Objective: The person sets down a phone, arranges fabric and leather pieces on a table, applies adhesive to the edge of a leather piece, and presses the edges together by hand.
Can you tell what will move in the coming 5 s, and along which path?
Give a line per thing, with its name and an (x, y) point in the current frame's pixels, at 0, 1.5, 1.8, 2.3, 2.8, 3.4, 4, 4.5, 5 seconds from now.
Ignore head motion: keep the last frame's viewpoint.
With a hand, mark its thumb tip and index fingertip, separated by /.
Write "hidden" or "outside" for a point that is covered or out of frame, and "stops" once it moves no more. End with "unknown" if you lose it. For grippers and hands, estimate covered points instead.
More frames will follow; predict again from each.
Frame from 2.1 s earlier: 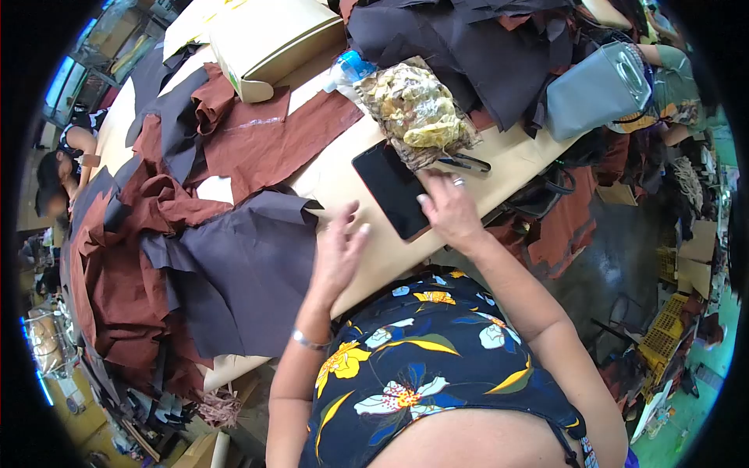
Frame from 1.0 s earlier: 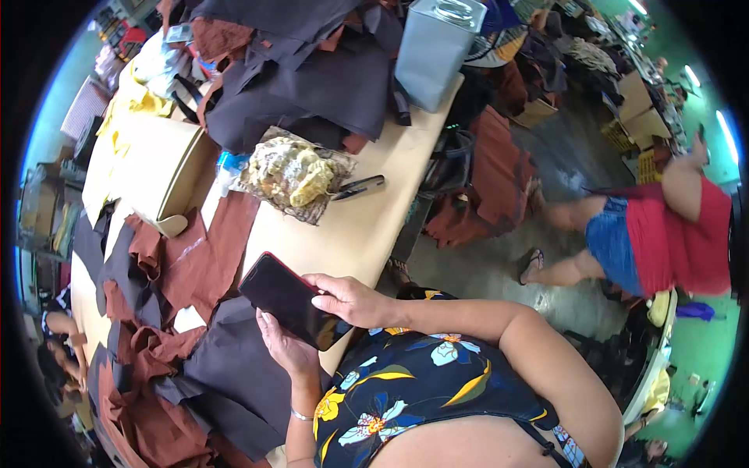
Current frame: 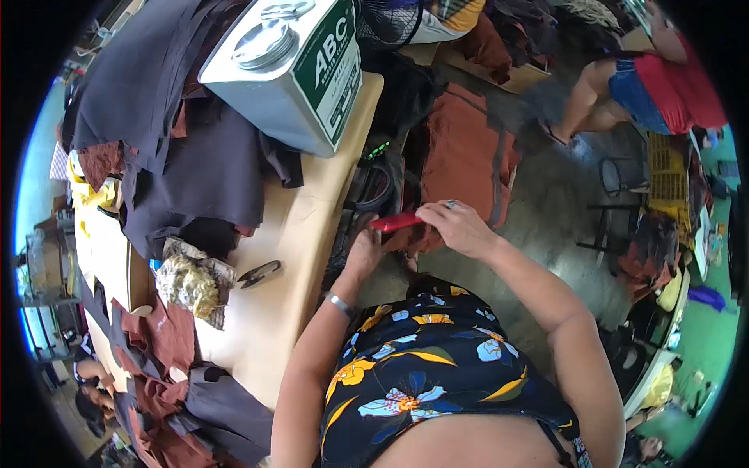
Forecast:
smartphone in red case: (398, 221) (368, 202) (354, 204) (354, 172) (354, 172) (354, 172) hidden hidden hidden
black handbag with loop handles: (370, 191) (372, 194) (372, 196) (375, 195) (377, 193) (378, 190) (380, 186) (380, 188) (387, 186)
left hand: (378, 230)/(376, 220) (362, 210)/(361, 203) (354, 204)/(345, 198) (364, 222)/(360, 221) (393, 223)/(384, 213) (384, 215)/(374, 212) (386, 205)/(379, 200) (388, 207)/(382, 200) (394, 199)/(388, 180)
right hand: (434, 228)/(420, 213) (399, 204)/(383, 207) (380, 196)/(369, 198) (397, 188)/(386, 185) (385, 150)/(377, 142) (379, 154)/(372, 143) (383, 148)/(382, 139) (381, 152)/(375, 146) (398, 153)/(391, 151)

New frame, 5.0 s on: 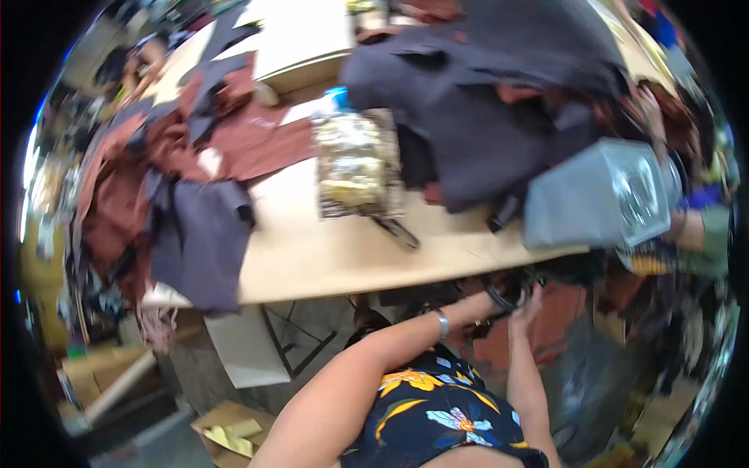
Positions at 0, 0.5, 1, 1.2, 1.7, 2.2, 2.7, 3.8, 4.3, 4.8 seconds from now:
black handbag with loop handles: (506, 292) (521, 284) (527, 273) (527, 273) (525, 272) (520, 274) (513, 282) hidden hidden hidden
dark and rust-brown sewn fabric piece: (199, 222) (199, 222) (199, 222) (199, 222) (199, 222) (199, 222) (199, 222) (199, 222) (204, 210) (221, 218)
left hand: (503, 307)/(514, 294) (524, 296)/(531, 279) (543, 292)/(542, 279) (544, 293)/(541, 282) (530, 299)/(535, 279) (519, 294)/(525, 276) (519, 295)/(525, 277) (149, 303)/(151, 284) (104, 287)/(95, 271) (185, 222)/(169, 206)
right hand: (533, 286)/(531, 278) (529, 276)/(533, 269) (524, 281)/(529, 274) (523, 281)/(528, 274) (494, 301)/(500, 293) (467, 304)/(472, 296) (456, 301)/(462, 293) (257, 242)/(266, 210) (264, 180)/(255, 149) (229, 252)/(219, 229)

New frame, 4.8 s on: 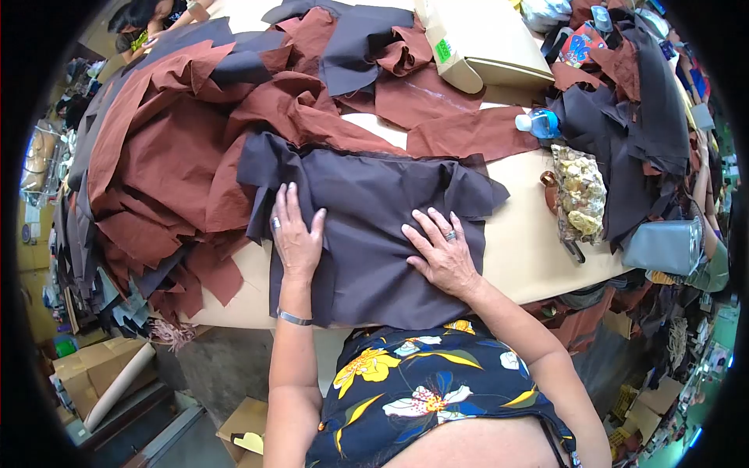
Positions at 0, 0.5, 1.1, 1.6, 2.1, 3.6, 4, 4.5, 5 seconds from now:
dark and rust-brown sewn fabric piece: (369, 211) (366, 217) (371, 220) (362, 228) (345, 221) (347, 253) (329, 235) (351, 236) (360, 236)
left hand: (316, 211)/(292, 184) (285, 228)/(284, 222) (285, 236)/(281, 221) (262, 230)/(254, 221) (429, 238)/(440, 218) (370, 204)/(378, 186) (369, 215)/(379, 195) (371, 184)/(379, 170) (388, 234)/(412, 219)
right hand: (412, 260)/(406, 230) (431, 249)/(435, 236) (477, 180)/(477, 176) (488, 207)/(488, 200) (440, 254)/(435, 244) (439, 229)/(446, 192) (379, 141)/(399, 103) (417, 199)/(427, 156) (454, 209)/(451, 197)

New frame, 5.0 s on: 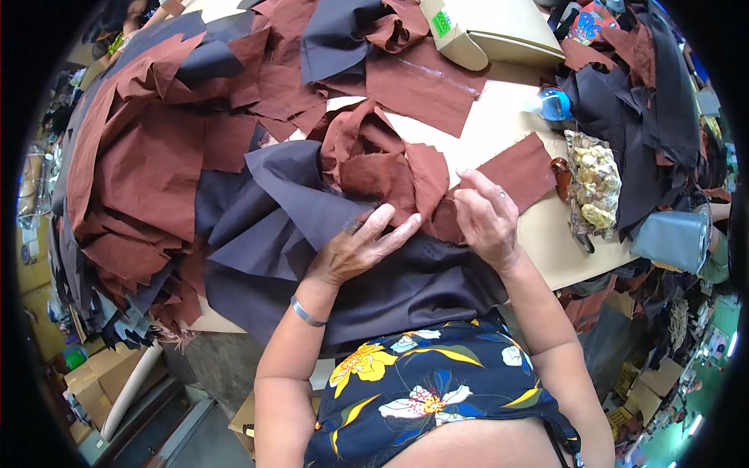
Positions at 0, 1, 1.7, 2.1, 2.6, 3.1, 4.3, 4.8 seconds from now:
dark and rust-brown sewn fabric piece: (357, 234) (369, 237) (378, 245) (349, 230) (276, 233) (312, 234) stops
glue-encrusted cardboard cover: (592, 184) (592, 184) (592, 184) (592, 184) (592, 184) (590, 180) (543, 142) (549, 145)
left hand: (388, 235)/(414, 219) (376, 234)/(393, 232) (374, 197)/(366, 177) (191, 147)/(197, 127) (346, 247)/(388, 218) (376, 276)/(411, 251) (382, 272)/(411, 254) (382, 272)/(411, 254)
right hand: (460, 206)/(458, 193) (477, 251)/(479, 253) (527, 168)/(520, 173) outside (505, 192)/(504, 188) (588, 184)/(627, 161) (560, 138)/(564, 92) (598, 146)/(596, 139)

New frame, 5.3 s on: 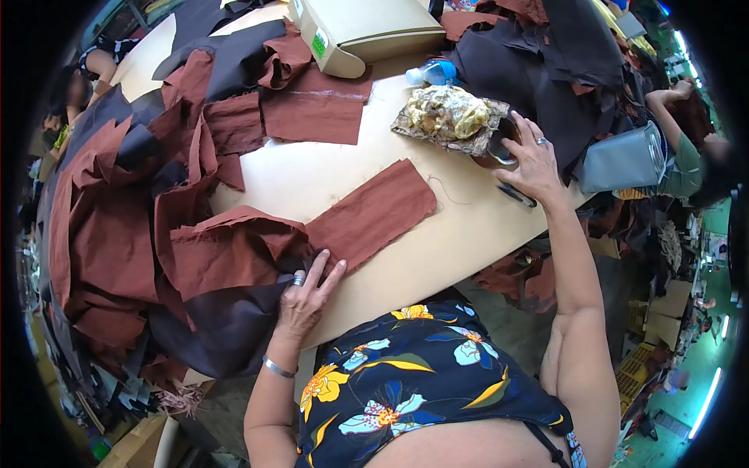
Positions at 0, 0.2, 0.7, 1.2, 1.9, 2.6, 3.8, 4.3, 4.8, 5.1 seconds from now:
dark and rust-brown sewn fabric piece: (248, 269) (248, 269) (250, 269) (250, 268) (251, 269) (248, 275) (246, 279) (246, 280) (243, 278) (240, 287)
left hand: (318, 284)/(343, 260) (317, 285)/(343, 259) (321, 283)/(345, 256) (319, 284)/(345, 256) (320, 287)/(334, 258) (317, 292)/(324, 267) (319, 298)/(321, 281) (320, 298)/(322, 279) (318, 328)/(320, 308) (255, 299)/(247, 280)
right hand: (500, 172)/(506, 147) (502, 172)/(507, 146) (470, 216)/(455, 196) (436, 224)/(430, 192) (417, 247)/(405, 218) (418, 237)/(407, 207) (356, 283)/(333, 260) (388, 264)/(364, 243) (423, 233)/(393, 210) (441, 229)/(435, 193)

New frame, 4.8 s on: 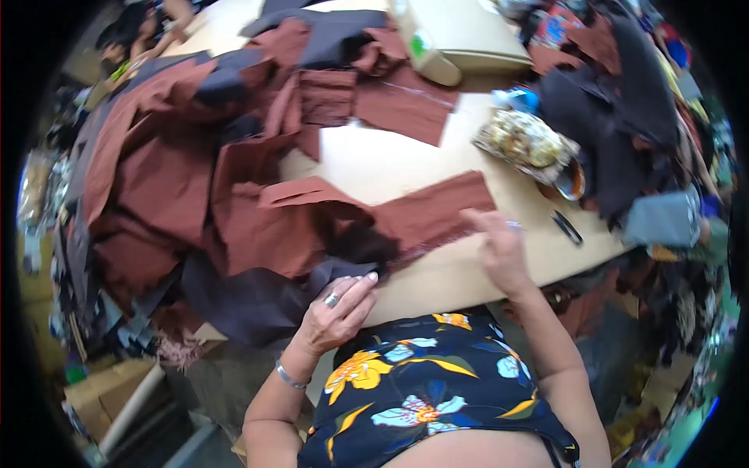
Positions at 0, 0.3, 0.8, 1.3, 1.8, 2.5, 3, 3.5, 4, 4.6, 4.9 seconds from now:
dark and rust-brown sewn fabric piece: (298, 246) (286, 255) (126, 185) (91, 184) (110, 195) stops
dark and rust-brown sewn fabric piece: hidden hidden hidden hidden (658, 62) (647, 50) (643, 51) (576, 56) (378, 129) (329, 214) (339, 221)
left hand: (365, 311)/(376, 291) (302, 270)/(300, 248) unknown
right hand: (487, 242)/(467, 215) (500, 244)/(503, 209) (495, 248)/(501, 214) (491, 246)/(494, 216) (577, 130)/(591, 97) (636, 33)/(652, 25) unknown

